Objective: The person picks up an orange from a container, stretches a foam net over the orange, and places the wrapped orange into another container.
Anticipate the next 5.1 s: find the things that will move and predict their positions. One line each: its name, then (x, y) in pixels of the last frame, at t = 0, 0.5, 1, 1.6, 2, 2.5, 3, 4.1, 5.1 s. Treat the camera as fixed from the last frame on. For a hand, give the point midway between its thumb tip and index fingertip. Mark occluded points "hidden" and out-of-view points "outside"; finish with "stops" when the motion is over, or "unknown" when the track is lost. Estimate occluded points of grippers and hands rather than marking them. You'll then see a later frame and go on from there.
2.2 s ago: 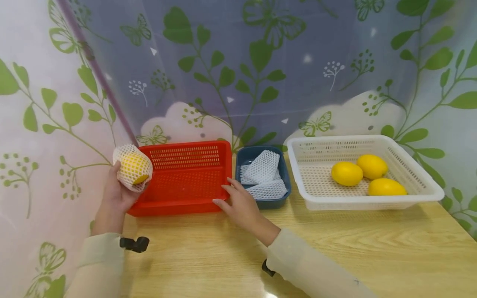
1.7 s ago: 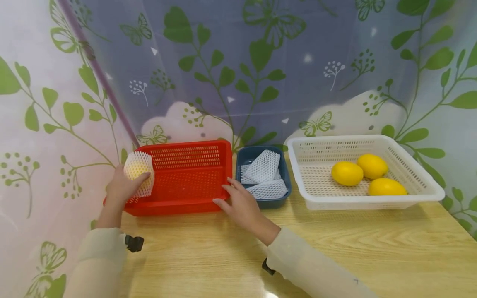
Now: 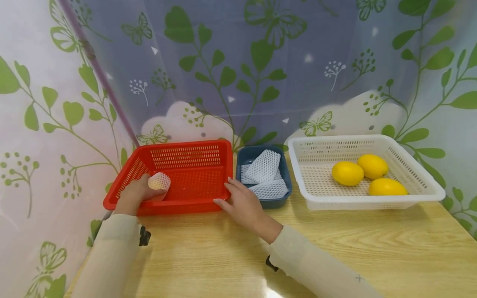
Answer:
yellow-orange fruit: (347, 173) (347, 173) (347, 173) (347, 173) (347, 173) (347, 173) (347, 174) (345, 173) (340, 160)
left hand: (161, 182) (161, 173) (168, 164) (219, 158) (264, 174) (298, 185) (305, 187) unknown
right hand: (222, 190) (221, 190) (230, 182) (282, 169) (319, 161) (332, 161) (335, 168) (337, 170) (333, 158)

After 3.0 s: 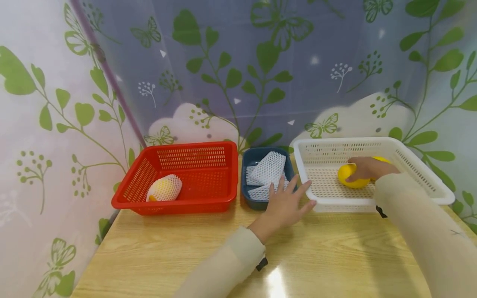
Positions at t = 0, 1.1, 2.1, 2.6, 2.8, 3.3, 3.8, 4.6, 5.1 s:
yellow-orange fruit: (353, 175) (351, 175) (346, 162) (335, 164) (332, 166) (317, 173) (296, 189) (275, 201) (270, 204)
right hand: (341, 170) (343, 172) (338, 160) (329, 162) (326, 163) (312, 172) (295, 189) (282, 191) (276, 193)

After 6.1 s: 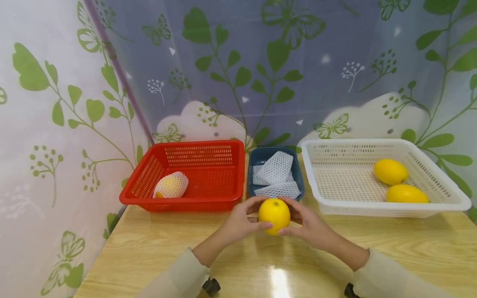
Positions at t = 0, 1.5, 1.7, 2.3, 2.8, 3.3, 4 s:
yellow-orange fruit: (274, 216) (275, 231) stops
left hand: (270, 207) (273, 222) stops
right hand: (276, 210) (274, 226) (275, 225) (280, 206) (275, 178) (277, 185) (283, 187)

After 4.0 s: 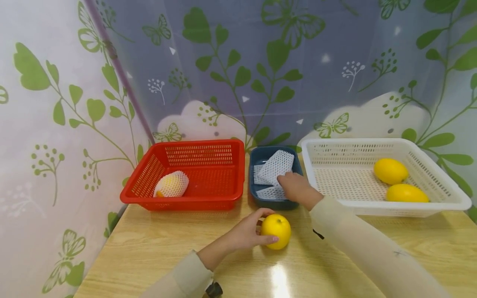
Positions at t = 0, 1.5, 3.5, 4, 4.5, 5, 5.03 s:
white foam net sleeve: (272, 193) (274, 178) (288, 211) (263, 219) (274, 194) (275, 207) (275, 208)
left hand: (274, 221) (267, 202) (269, 196) (267, 200) (260, 194) (258, 204) (258, 206)
right hand: (283, 186) (292, 174) unknown

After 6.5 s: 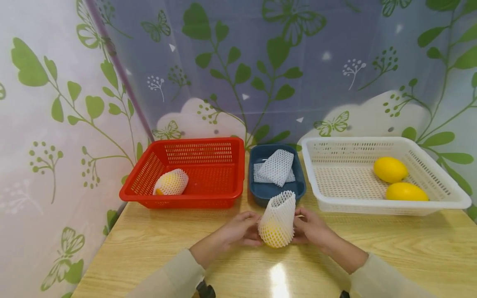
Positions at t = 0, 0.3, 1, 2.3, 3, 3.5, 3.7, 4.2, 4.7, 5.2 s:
yellow-orange fruit: (276, 230) (276, 230) (274, 216) (280, 213) (273, 209) (273, 209) (275, 210) (280, 211) (277, 213) (270, 216)
white foam net sleeve: (277, 220) (276, 219) (274, 202) (278, 203) (274, 198) (272, 200) (274, 202) (281, 207) (278, 210) (270, 213)
left hand: (260, 215) (263, 215) (265, 199) (264, 199) (263, 193) stops
right hand: (287, 215) (283, 214) (281, 198) (284, 194) (282, 196) (282, 195) (283, 194) (284, 192) (283, 196) (280, 201)

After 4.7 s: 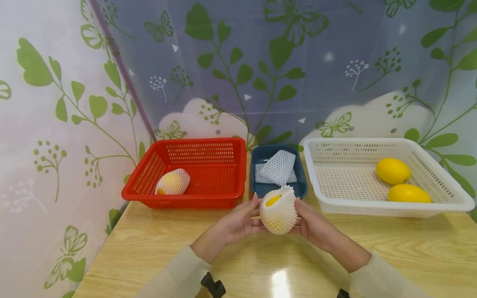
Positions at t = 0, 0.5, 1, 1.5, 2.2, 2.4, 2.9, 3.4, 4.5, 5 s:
yellow-orange fruit: (279, 214) (272, 216) (272, 218) (273, 223) (269, 216) stops
white foam net sleeve: (279, 211) (272, 214) (272, 216) (271, 220) (268, 210) (269, 209) (274, 212) stops
left hand: (264, 195) (264, 196) (264, 198) (264, 203) (259, 193) (262, 197) (265, 202) (266, 202) (266, 210) (266, 211)
right hand: (285, 196) (282, 202) (281, 200) (279, 205) (280, 202) (280, 199) (280, 200) (281, 199) (280, 199) (279, 202)

